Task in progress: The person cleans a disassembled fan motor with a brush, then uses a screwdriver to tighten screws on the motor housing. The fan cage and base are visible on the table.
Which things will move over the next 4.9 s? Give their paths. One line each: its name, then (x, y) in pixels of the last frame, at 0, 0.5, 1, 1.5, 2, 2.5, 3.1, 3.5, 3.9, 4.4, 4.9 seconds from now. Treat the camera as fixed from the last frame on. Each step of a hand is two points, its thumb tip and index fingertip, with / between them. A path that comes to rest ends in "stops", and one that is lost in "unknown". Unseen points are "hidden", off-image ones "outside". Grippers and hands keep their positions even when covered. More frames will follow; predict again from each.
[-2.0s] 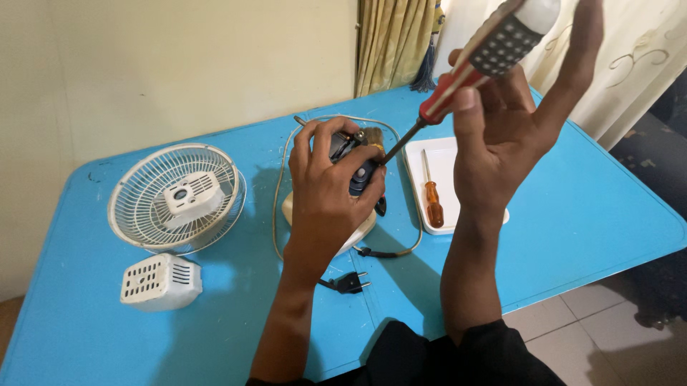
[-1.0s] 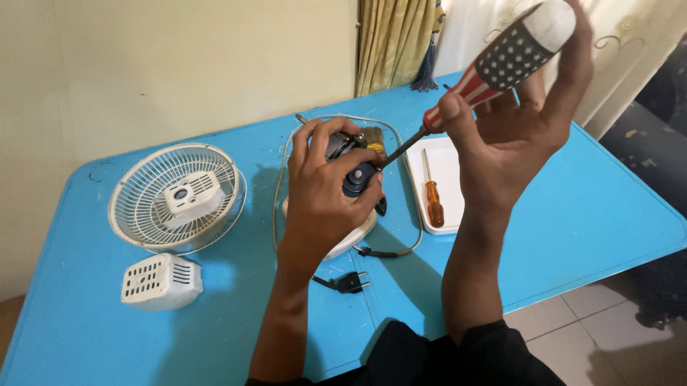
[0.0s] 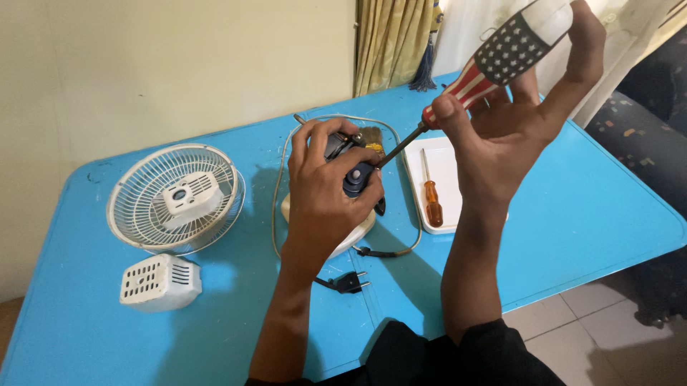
screwdriver with American flag handle: (483, 73) (492, 89) (475, 64) (480, 70) (473, 68) (476, 72) (474, 70) (478, 77) (485, 79) (476, 74) (478, 76)
right hand: (441, 95)/(573, 24) (450, 93)/(554, 39) (466, 85)/(572, 26) (459, 99)/(567, 25) (461, 90)/(571, 25) (451, 92)/(553, 35) (449, 101)/(566, 39) (443, 100)/(564, 32) (449, 86)/(575, 26) (446, 101)/(567, 51) (448, 95)/(551, 28)

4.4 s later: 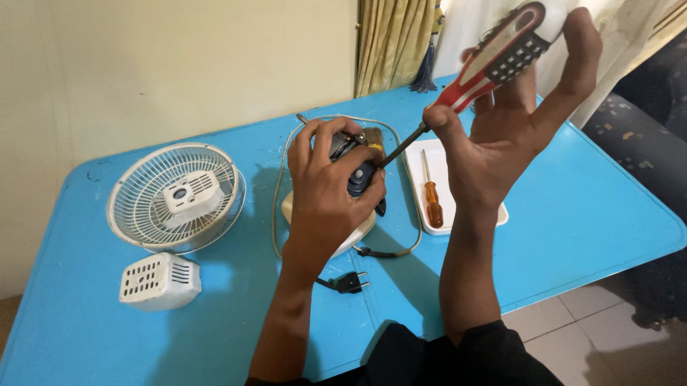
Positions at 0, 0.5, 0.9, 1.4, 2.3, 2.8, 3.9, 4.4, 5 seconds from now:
screwdriver with American flag handle: (480, 75) (481, 77) (478, 70) (483, 89) (468, 112) (466, 75) (475, 83) (477, 76) (484, 75)
right hand: (449, 102)/(571, 53) (451, 96)/(555, 29) (467, 99)/(568, 34) (458, 96)/(587, 25) (457, 124)/(568, 47) (452, 98)/(560, 31) (454, 93)/(548, 25) (462, 90)/(571, 28) (455, 81)/(587, 15)

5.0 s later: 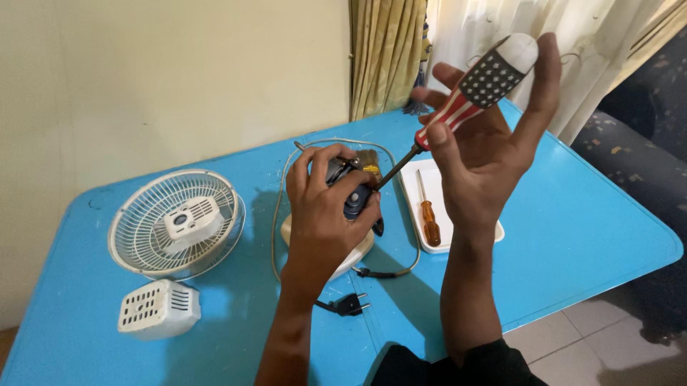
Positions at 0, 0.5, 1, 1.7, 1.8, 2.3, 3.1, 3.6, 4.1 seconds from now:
screwdriver with American flag handle: (463, 104) (490, 127) (386, 191) (448, 163) (484, 162) (500, 157) (483, 127) (455, 109) (452, 111)
left hand: (377, 201)/(371, 186) (362, 221)/(356, 183) (337, 217)/(335, 186) (359, 222)/(345, 188) (370, 226)/(354, 193) (385, 202)/(377, 188) (381, 197)/(374, 186) stops
right hand: (436, 110)/(550, 50) (459, 119)/(543, 60) (354, 218)/(370, 186) (472, 175)/(442, 141) (548, 188)/(473, 145) (559, 194)/(506, 134) (449, 133)/(519, 77) (428, 126)/(542, 67) (421, 126)/(516, 71)

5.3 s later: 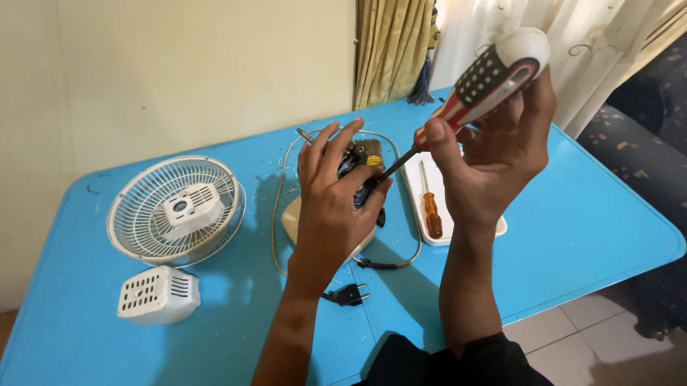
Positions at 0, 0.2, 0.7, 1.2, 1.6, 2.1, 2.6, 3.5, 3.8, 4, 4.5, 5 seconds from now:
screwdriver with American flag handle: (468, 99) (460, 91) (466, 94) (455, 88) (461, 96) (466, 95) (469, 93) (465, 93) (468, 103) (460, 90) (460, 87) (465, 90)
right hand: (434, 113)/(536, 57) (448, 118)/(551, 64) (440, 114)/(545, 56) (444, 110)/(540, 46) (451, 113)/(547, 48) (443, 110)/(546, 53) (451, 102)/(540, 46) (433, 120)/(544, 58) (430, 120)/(556, 50) (443, 115)/(552, 50) (441, 104)/(548, 43) (436, 117)/(548, 54)

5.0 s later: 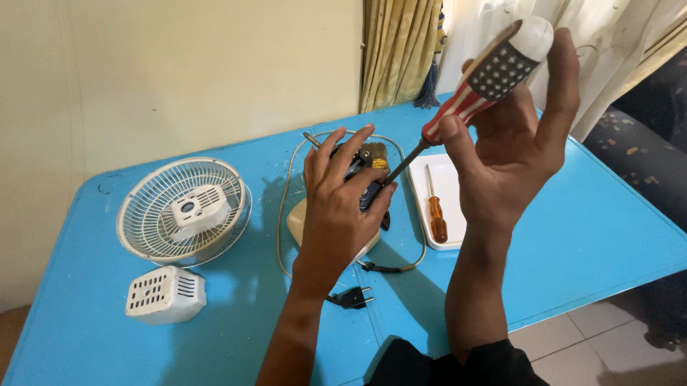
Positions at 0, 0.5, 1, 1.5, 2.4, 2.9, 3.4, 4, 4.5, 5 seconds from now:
screwdriver with American flag handle: (473, 92) (477, 96) (481, 99) (485, 104) (540, 124) (385, 184) (386, 189) (390, 184) (385, 187) (419, 159)
left hand: (393, 190)/(382, 179) (392, 191)/(384, 179) (392, 200)/(383, 178) (391, 197)/(381, 176) (365, 219)/(360, 167) (355, 215)/(350, 172) (360, 214)/(352, 177) (355, 213)/(351, 176) (357, 214)/(349, 174) (353, 199)/(351, 181)
right hand: (443, 119)/(557, 57) (453, 116)/(558, 50) (453, 118)/(570, 64) (452, 126)/(576, 65) (500, 122)/(603, 73) (357, 208)/(367, 174) (368, 198)/(377, 178) (366, 209)/(365, 166) (372, 197)/(368, 175) (383, 174)/(395, 147)

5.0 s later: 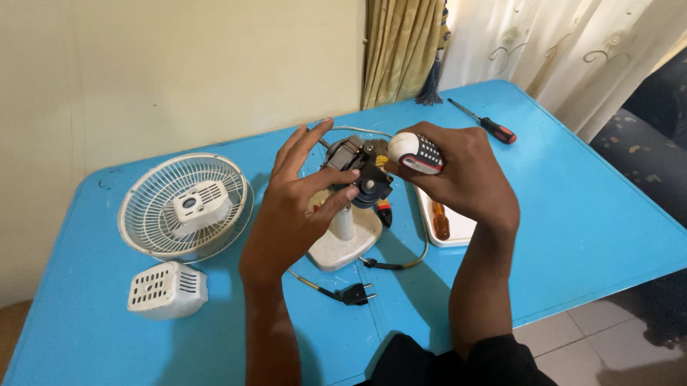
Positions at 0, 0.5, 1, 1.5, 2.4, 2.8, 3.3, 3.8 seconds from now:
screwdriver with American flag handle: (423, 155) (409, 164) (410, 177) (410, 171) (408, 175) (405, 174) (404, 170) (407, 164)
right hand: (387, 171)/(399, 144) (386, 181)/(393, 154) (392, 187)/(390, 159) (392, 183)/(393, 160) (390, 189)/(388, 158) (393, 186)/(391, 161) (390, 184)/(390, 158) (384, 183)/(387, 152)

